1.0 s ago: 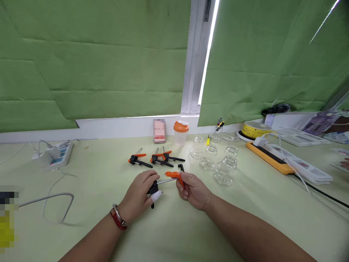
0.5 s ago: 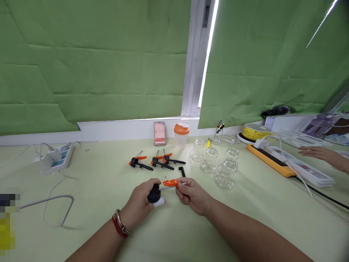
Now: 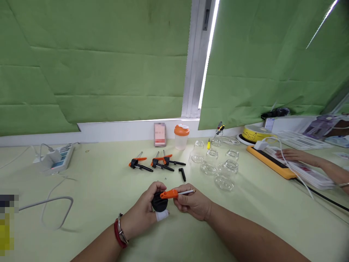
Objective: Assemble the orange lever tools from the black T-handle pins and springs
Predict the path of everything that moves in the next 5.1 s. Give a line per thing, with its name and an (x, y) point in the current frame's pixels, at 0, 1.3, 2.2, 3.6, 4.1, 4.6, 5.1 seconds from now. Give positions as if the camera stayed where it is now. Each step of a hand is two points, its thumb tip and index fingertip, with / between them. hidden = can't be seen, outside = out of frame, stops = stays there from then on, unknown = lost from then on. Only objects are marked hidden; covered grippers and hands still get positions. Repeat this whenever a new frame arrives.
black round tool head with metal rod: (159, 202) (162, 216) (162, 215) (151, 193) (156, 200) (160, 206) (165, 210)
orange lever: (169, 194) (164, 215) (165, 212) (158, 184) (163, 193) (161, 199) (164, 203)
thin metal pin: hidden (156, 187) (156, 187) (153, 210) (157, 210) (162, 209) (162, 200)
left hand: (169, 211)/(167, 191) (168, 241)/(176, 203) (161, 199)/(177, 200) (149, 177)/(158, 182) (158, 182)/(166, 190) (163, 186)/(169, 199) (166, 190)/(170, 204)
right hand: (178, 198)/(170, 198) (174, 227)/(178, 218) (174, 221)/(177, 215) (167, 233)/(154, 231) (161, 254)/(162, 254) (168, 203)/(162, 200) (167, 193)/(164, 192)

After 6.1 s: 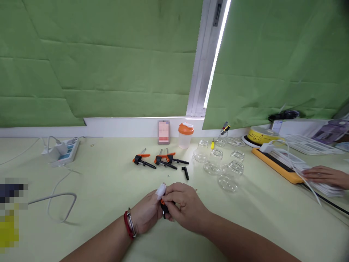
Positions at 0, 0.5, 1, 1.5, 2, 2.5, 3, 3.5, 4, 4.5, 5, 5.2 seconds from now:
black round tool head with metal rod: (164, 208) (164, 201) (164, 200) (161, 192) (155, 187) stops
orange lever: (162, 202) (161, 199) (164, 191) (160, 183) (156, 177) (156, 176) (158, 178) stops
black T-handle: (185, 172) (185, 172) (185, 172) (185, 172) (187, 171) (181, 187) (177, 192) (177, 191) (175, 194) stops
thin metal pin: (166, 205) (166, 209) (165, 204) (165, 200) (164, 196) (164, 196) (165, 198) (166, 194) hidden hidden hidden hidden
left hand: (166, 182)/(173, 201) (165, 182)/(174, 190) (173, 210)/(178, 192) (170, 200)/(170, 182) (164, 189)/(163, 178) (163, 188)/(162, 178) (164, 189)/(164, 179) (168, 197)/(163, 176) stops
right hand: (168, 200)/(160, 204) (169, 205)/(158, 199) (166, 209)/(159, 213) (174, 196)/(165, 187) (188, 177)/(187, 180) (181, 189)/(175, 183) (177, 195)/(171, 190) (178, 195)/(169, 190) (177, 195)/(167, 195) (177, 199)/(166, 197) (175, 197)/(167, 197) (175, 196)/(167, 196)

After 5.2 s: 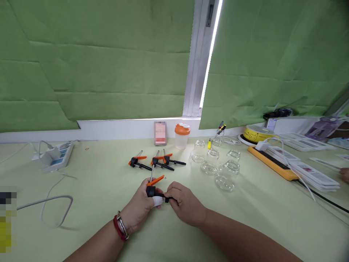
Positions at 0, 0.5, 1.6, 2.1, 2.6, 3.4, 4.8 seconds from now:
black round tool head with metal rod: (151, 191) (151, 192) (160, 186) (159, 187) (158, 186) hidden (159, 214)
orange lever: (156, 180) (157, 183) (159, 180) hidden hidden hidden (142, 226)
black T-handle: (170, 199) (171, 201) (169, 211) (170, 216) (169, 217) (169, 218) (153, 201)
left hand: (165, 199)/(158, 180) (166, 201)/(160, 182) (173, 220)/(160, 172) (178, 234)/(165, 175) (176, 230)/(167, 177) (174, 229)/(169, 178) (156, 193)/(167, 198)
right hand: (172, 199)/(164, 199) (174, 201)/(166, 202) (165, 206)/(169, 199) (163, 205)/(166, 194) (162, 203)/(166, 187) (161, 203)/(161, 185) (169, 189)/(162, 177)

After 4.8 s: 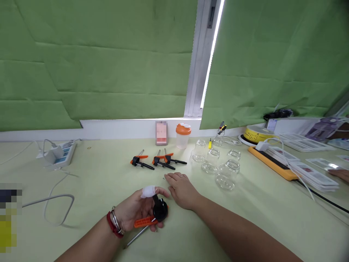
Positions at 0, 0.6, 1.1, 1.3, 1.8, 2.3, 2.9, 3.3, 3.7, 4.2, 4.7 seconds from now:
small metal spring: hidden hidden (167, 183) (165, 190) (162, 201) stops
left hand: (158, 190)/(169, 195) (156, 185)/(169, 197) (159, 190)/(169, 198) (159, 190)/(169, 197) (161, 194)/(166, 202) (162, 196)/(166, 203) stops
right hand: (170, 187)/(164, 175) (170, 186)/(169, 188) (166, 184)/(166, 182) (164, 193)/(164, 192) (162, 205)/(161, 202) (161, 208)/(162, 202) (160, 210)/(163, 201) (161, 210)/(162, 202) stops

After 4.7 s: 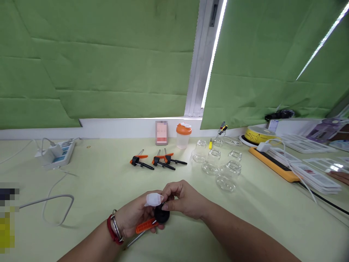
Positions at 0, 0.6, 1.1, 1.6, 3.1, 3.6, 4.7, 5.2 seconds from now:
left hand: (163, 199)/(168, 204) (163, 199)/(168, 203) (163, 200)/(168, 203) (163, 199)/(168, 202) (161, 194)/(166, 205) (161, 194)/(166, 206) (162, 194)/(166, 208) (161, 191)/(166, 204)

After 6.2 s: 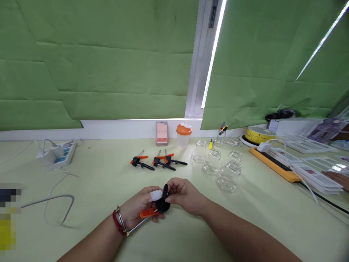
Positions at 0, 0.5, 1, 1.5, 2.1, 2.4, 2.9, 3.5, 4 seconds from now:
black round tool head with metal rod: (162, 204) (154, 183) (156, 174) (151, 192) (154, 195) (156, 195) (156, 195) (155, 195) (153, 191)
orange lever: (148, 213) (153, 201) (155, 176) (153, 183) (157, 184) (158, 186) (159, 187) (160, 186) (157, 179)
black T-handle: (165, 191) (171, 185) (170, 178) (168, 191) (172, 195) (171, 197) (175, 200) (174, 198) (172, 192)
clear glass jar: (228, 178) (228, 178) (228, 178) (228, 178) (228, 178) (228, 178) (228, 178) (225, 177) (211, 170)
left hand: (165, 191)/(166, 198) (160, 184)/(156, 177) (153, 183)/(151, 173) (150, 181)/(149, 177) (156, 183)/(155, 183) (153, 181)/(153, 181) (159, 199)/(160, 180) (156, 208)/(164, 190) (155, 201)/(161, 183)
right hand: (165, 202)/(167, 194) (173, 175)/(166, 185) (173, 181)/(168, 175) (169, 194)/(162, 189) (168, 203)/(162, 194) (179, 193)/(169, 181) (227, 175)/(248, 162) (217, 186)/(229, 173) (206, 183)/(214, 162)

